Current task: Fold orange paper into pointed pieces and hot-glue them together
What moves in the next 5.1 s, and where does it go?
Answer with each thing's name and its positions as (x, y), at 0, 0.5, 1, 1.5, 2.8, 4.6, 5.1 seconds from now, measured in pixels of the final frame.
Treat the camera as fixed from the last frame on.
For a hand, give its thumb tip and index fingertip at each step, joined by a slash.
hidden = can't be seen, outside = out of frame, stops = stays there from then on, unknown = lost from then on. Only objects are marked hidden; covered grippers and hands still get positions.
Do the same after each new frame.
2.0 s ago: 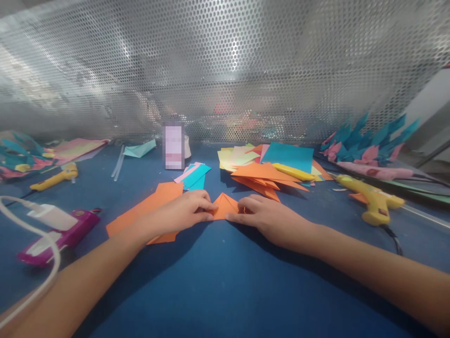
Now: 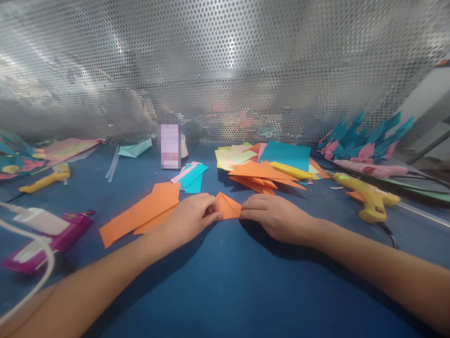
folded orange paper triangle: (225, 207) (225, 207) (225, 209) (227, 215) (231, 217) stops
left hand: (222, 214)/(213, 217) (227, 213)/(214, 217) (215, 208)/(217, 200) (221, 213)/(221, 200) (217, 217)/(216, 226) (219, 230)/(226, 233) (224, 224)/(226, 228)
right hand: (255, 212)/(239, 222) (251, 222)/(232, 224) (249, 207)/(232, 209) (243, 213)/(230, 196) (247, 217)/(243, 220) (257, 217)/(250, 223) (239, 229)/(232, 226)

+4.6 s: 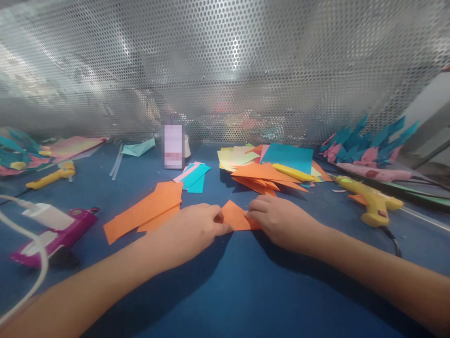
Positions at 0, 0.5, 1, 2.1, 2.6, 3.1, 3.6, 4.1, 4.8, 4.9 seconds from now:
left hand: (221, 229)/(228, 233) (226, 223)/(228, 228) (269, 197)/(289, 199) (269, 184)/(277, 186) (266, 196)/(275, 198) (261, 199)/(276, 196) (237, 213)/(247, 205) (251, 197)/(258, 183) (250, 198)/(255, 193) (251, 196)/(253, 193)
right hand: (258, 218)/(251, 223) (241, 229)/(234, 226) (250, 232)/(237, 222) (275, 201)/(264, 194) (270, 181)/(266, 166) (276, 180)/(268, 174) (272, 182)/(266, 183) (276, 182)/(259, 176) (277, 185)/(262, 179) (274, 187)/(258, 182)

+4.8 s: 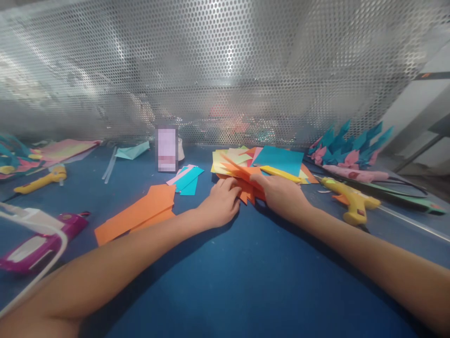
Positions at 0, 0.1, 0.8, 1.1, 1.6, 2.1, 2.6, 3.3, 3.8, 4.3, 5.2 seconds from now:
orange square paper sheet: hidden hidden hidden hidden hidden hidden (216, 193) (214, 224) (213, 223) (219, 214) (201, 221)
left hand: (238, 199)/(244, 195) (239, 198)/(241, 195) (231, 191)/(236, 192) (220, 186)/(227, 188) (219, 179)/(222, 182) (224, 193)/(235, 189) (205, 174)/(219, 178) (217, 206)/(202, 212) (212, 194)/(226, 202) (204, 201)/(203, 198) (198, 202)/(204, 197)
right hand: (264, 186)/(251, 181) (261, 189)/(247, 184) (263, 193)/(244, 191) (263, 193)/(243, 192) (263, 193)/(243, 191) (262, 190)/(245, 188) (250, 205)/(237, 207) (239, 207)/(233, 201) (244, 201)/(232, 201) (251, 207)/(240, 213) (247, 196)/(242, 199)

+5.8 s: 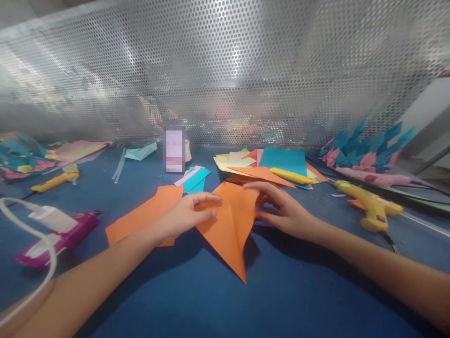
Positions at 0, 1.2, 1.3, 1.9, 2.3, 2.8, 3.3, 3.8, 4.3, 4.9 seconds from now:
orange square paper sheet: (229, 223) (231, 244) (230, 242) (234, 249) (231, 234) (229, 215) (237, 224) (241, 227) (243, 226) (246, 228)
left hand: (218, 212)/(221, 201) (216, 217)/(224, 213) (216, 218)/(225, 212) (215, 232)/(232, 228) (235, 216)/(238, 231) (232, 208)/(234, 209) (231, 207)/(232, 207) (235, 210)/(233, 208) (230, 204)/(212, 192) (233, 210)/(216, 204)
right hand: (254, 211)/(246, 189) (257, 237)/(247, 239) (257, 236)/(249, 237) (261, 243)/(248, 231) (245, 222)/(244, 214) (247, 205)/(240, 196) (240, 217)/(252, 226) (240, 218)/(236, 222) (240, 217)/(235, 217) (239, 215)/(236, 217)

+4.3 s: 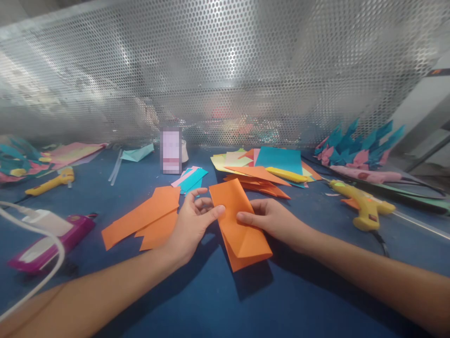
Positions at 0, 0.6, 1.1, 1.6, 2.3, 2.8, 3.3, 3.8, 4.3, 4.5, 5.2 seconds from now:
orange square paper sheet: (238, 225) (241, 227) (243, 233) (244, 233) (243, 229) (228, 221) stops
left hand: (225, 204)/(208, 192) (229, 210)/(212, 204) (231, 214)/(226, 198) (232, 215)/(227, 196) (230, 219)/(226, 192) (218, 213)/(217, 192) (218, 222)/(217, 190) stops
right hand: (235, 217)/(231, 217) (234, 214)/(231, 217) (239, 203)/(230, 204) (237, 206)/(231, 204) (240, 204)/(235, 199) (236, 236)/(221, 234) (234, 240)/(219, 235) (235, 243)/(218, 235) (236, 242)/(221, 238) (239, 241)/(230, 243) (243, 212)/(234, 209)

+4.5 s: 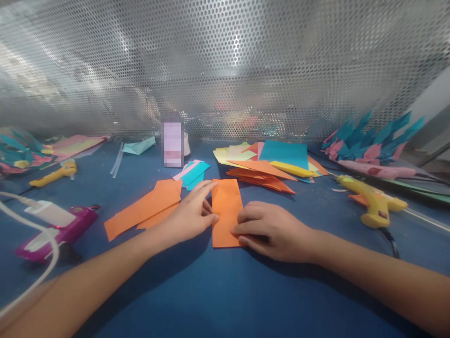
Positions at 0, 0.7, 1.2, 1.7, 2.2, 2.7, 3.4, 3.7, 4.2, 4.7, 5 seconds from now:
orange square paper sheet: (229, 213) (230, 214) (240, 220) (241, 225) (242, 227) (232, 202) (232, 206) (234, 210) (236, 223) stops
left hand: (217, 215)/(221, 185) (217, 215)/(223, 185) (229, 223)/(227, 185) (231, 228)/(240, 204) (220, 233)/(245, 212) (230, 210)/(232, 194) (225, 194)/(224, 204) (232, 208)/(219, 191) (232, 203)/(231, 204) (231, 205)/(230, 206) (231, 206)/(228, 208)
right hand: (242, 236)/(233, 237) (246, 206)/(237, 203) (250, 192)/(257, 182) (254, 187)/(263, 183) (258, 186)/(261, 182) (247, 204)/(239, 201) (243, 201)/(249, 207) (244, 200)/(244, 193) (241, 206)/(242, 211) stops

